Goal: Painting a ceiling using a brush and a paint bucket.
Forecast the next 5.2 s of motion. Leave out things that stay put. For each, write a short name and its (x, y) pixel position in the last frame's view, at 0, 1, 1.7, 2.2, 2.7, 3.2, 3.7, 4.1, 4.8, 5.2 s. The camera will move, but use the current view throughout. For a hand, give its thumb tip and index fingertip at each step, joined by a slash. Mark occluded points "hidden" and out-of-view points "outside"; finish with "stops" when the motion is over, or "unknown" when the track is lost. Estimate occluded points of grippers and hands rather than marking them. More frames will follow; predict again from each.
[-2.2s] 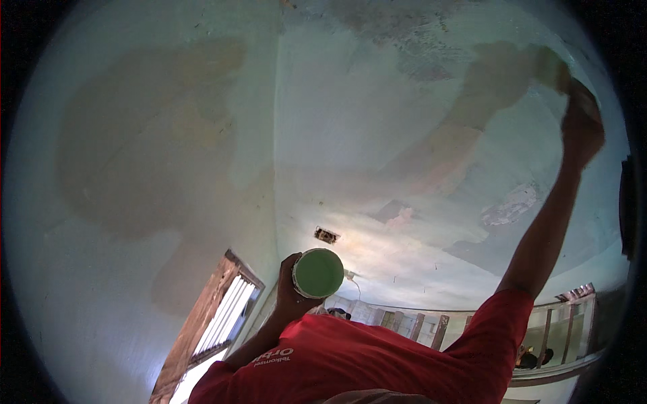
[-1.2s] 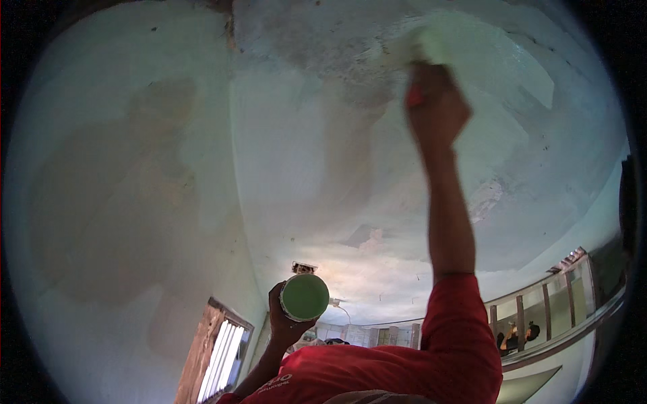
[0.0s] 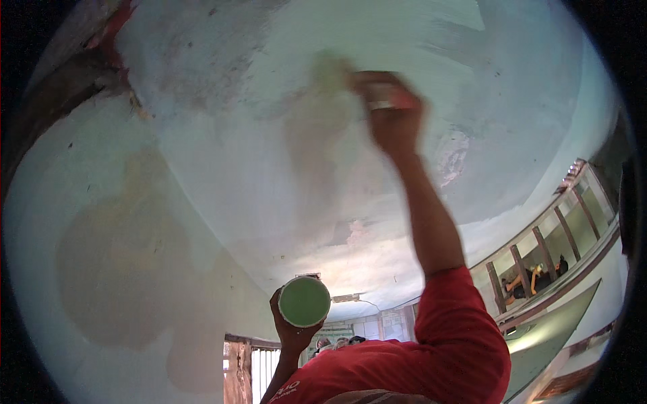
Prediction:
small bucket of green paint: (303, 302) (291, 315) (279, 321) (290, 304) (291, 311) (291, 315) (296, 299) (280, 321) (279, 328) (273, 306)
paintbrush with red-tipped handle: (358, 83) (369, 76) (434, 83) (280, 173) (307, 163) (450, 163) (243, 208) (431, 171) (286, 176) (301, 288)
left hand: (325, 318)/(284, 290) (311, 329)/(271, 307) (302, 335)/(261, 313) (310, 322)/(270, 293) (312, 329)/(275, 299) (311, 333)/(275, 304) (318, 317)/(282, 292) (305, 334)/(264, 315) (305, 337)/(260, 325) (297, 314)/(245, 302)
right hand: (364, 92)/(359, 83) (363, 91)/(358, 82) (437, 86)/(437, 80) (287, 183)/(279, 176) (304, 186)/(297, 172) (444, 168)/(445, 164) (246, 217)/(240, 213) (428, 179)/(433, 177) (290, 184)/(297, 174) (317, 287)/(318, 277)

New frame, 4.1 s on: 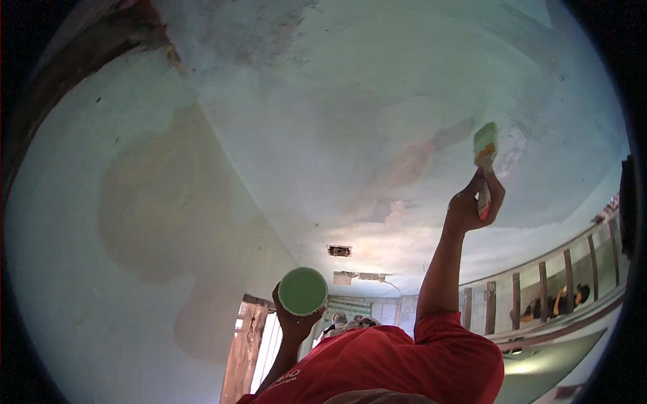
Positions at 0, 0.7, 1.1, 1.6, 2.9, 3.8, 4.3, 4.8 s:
small bucket of green paint: (302, 292) (299, 299) (298, 276) (314, 280) (319, 273) (318, 283) (317, 277) (310, 262)
paintbrush with red-tipped handle: (485, 164) (333, 142) (331, 264) (344, 289) (357, 261) (347, 278) (352, 265) (346, 252)
left hand: (324, 309)/(287, 283) (324, 312)/(280, 293) (321, 288)/(270, 267) (337, 288)/(283, 270) (331, 297)/(290, 267) (328, 307)/(287, 272) (331, 302)/(286, 264) (327, 288)/(282, 250)
right hand: (481, 172)/(487, 171) (337, 151)/(346, 141) (347, 266)/(351, 256) (347, 302)/(343, 289) (359, 265)/(363, 251) (358, 286)/(362, 276) (374, 252)/(367, 248) (370, 254)/(375, 244)

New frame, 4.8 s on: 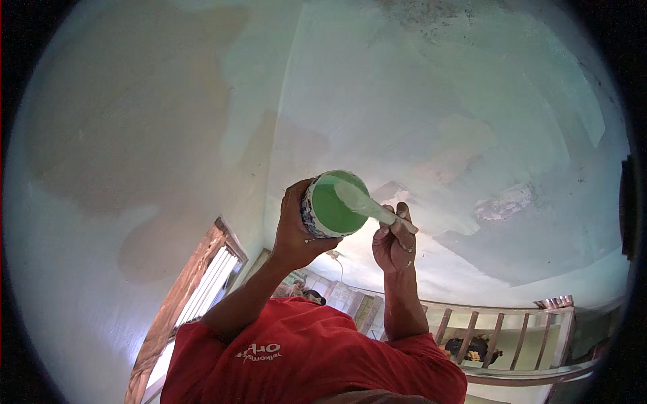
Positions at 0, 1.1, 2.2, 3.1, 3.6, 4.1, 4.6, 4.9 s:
small bucket of green paint: (335, 205) (329, 184) (304, 188) (325, 190) (304, 185) (317, 198) (304, 191) (316, 196)
paintbrush with red-tipped handle: (374, 210) hidden outside outside hidden hidden hidden outside
left hand: (338, 237)/(312, 182) (338, 217)/(312, 168) (316, 222)/(287, 172) (333, 222)/(312, 172) (313, 218)/(290, 170) (325, 230)/(302, 180) (312, 224)/(288, 173) (322, 229)/(302, 177)

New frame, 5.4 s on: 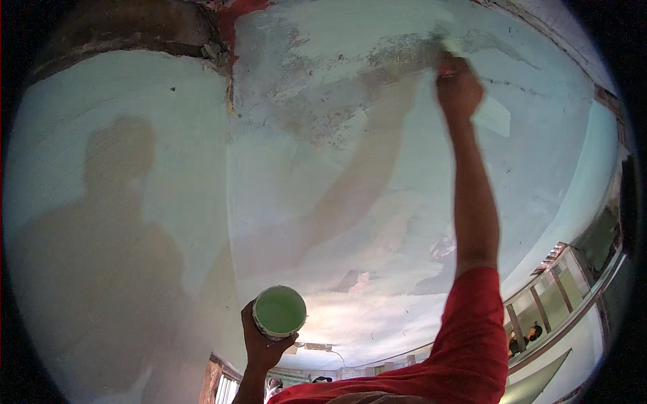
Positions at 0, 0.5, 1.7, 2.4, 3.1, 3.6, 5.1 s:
small bucket of green paint: (279, 312) (289, 315) (286, 313) (288, 318) (285, 328) hidden (268, 326)
paintbrush with red-tipped handle: (446, 53) (406, 54) (411, 81) (472, 73) (448, 80) (356, 133) (340, 109)
left hand: (298, 336)/(260, 302) (306, 340)/(272, 304) (305, 335)/(266, 302) (308, 342)/(268, 307) (304, 350)/(266, 316) unknown
right hand: (440, 63)/(443, 59) (407, 51)/(414, 51) (405, 96)/(407, 87) (470, 73)/(474, 70) (451, 82)/(452, 79) (362, 139)/(361, 130) (342, 133)/(334, 122)

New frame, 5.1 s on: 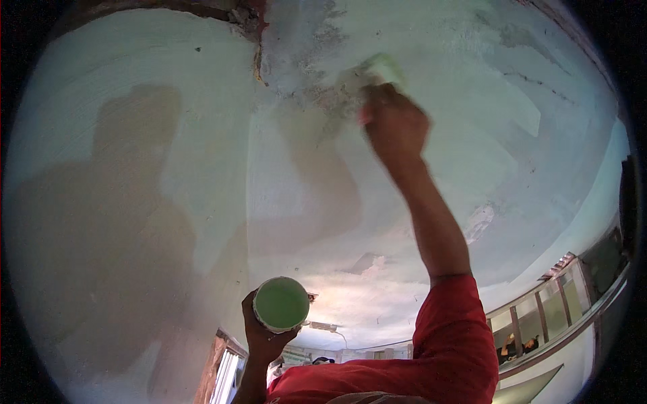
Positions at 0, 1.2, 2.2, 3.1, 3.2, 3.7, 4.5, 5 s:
small bucket of green paint: (281, 305) (294, 313) (296, 311) (289, 311) (283, 312) (274, 309) (282, 309) (283, 311)
paintbrush with red-tipped handle: (375, 86) (411, 100) (298, 162) (309, 87) (366, 12) (288, 92) (316, 107) (389, 88)
left hand: (300, 328)/(263, 293) (311, 335)/(275, 299) (313, 335)/(278, 298) (304, 333)/(267, 297) (300, 333)/(262, 299) (292, 331)/(252, 297) (300, 333)/(263, 294) (301, 334)/(264, 297)
right hand: (375, 111)/(368, 98) (415, 108)/(420, 99) (304, 168)/(298, 154) (310, 91)/(311, 80) (366, 9)/(376, 8) (301, 106)/(295, 99) (320, 113)/(318, 104) (389, 101)/(388, 92)

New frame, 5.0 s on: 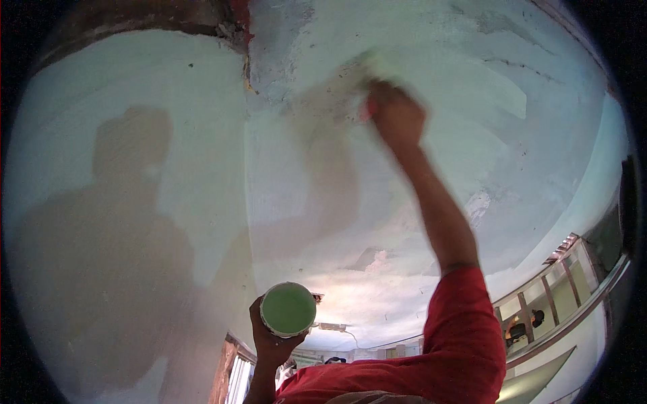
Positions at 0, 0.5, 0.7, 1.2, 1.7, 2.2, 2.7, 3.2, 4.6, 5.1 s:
small bucket of green paint: (288, 310) (294, 312) (298, 310) (313, 312) (305, 309) (298, 318) (309, 312) (305, 311) (296, 321) (304, 315)
paintbrush with red-tipped handle: (374, 86) (494, 87) (492, 95) (440, 119) (377, 158) (517, 173) (369, 171) (442, 103) (504, 76) (294, 116)
left hand: (307, 332)/(269, 297) (315, 334)/(278, 300) (318, 332)/(280, 297) (332, 335)/(296, 300) (327, 331)/(292, 298) (321, 339)/(286, 308) (331, 334)/(295, 304) (328, 332)/(290, 300) (317, 340)/(277, 311) (324, 335)/(284, 304)
right hand: (375, 99)/(374, 90) (502, 88)/(503, 84) (488, 98)/(493, 97) (445, 122)/(444, 115) (374, 171)/(369, 159) (517, 175)/(521, 173) (369, 180)/(369, 168) (438, 115)/(438, 101) (511, 81)/(510, 76) (307, 130)/(303, 119)

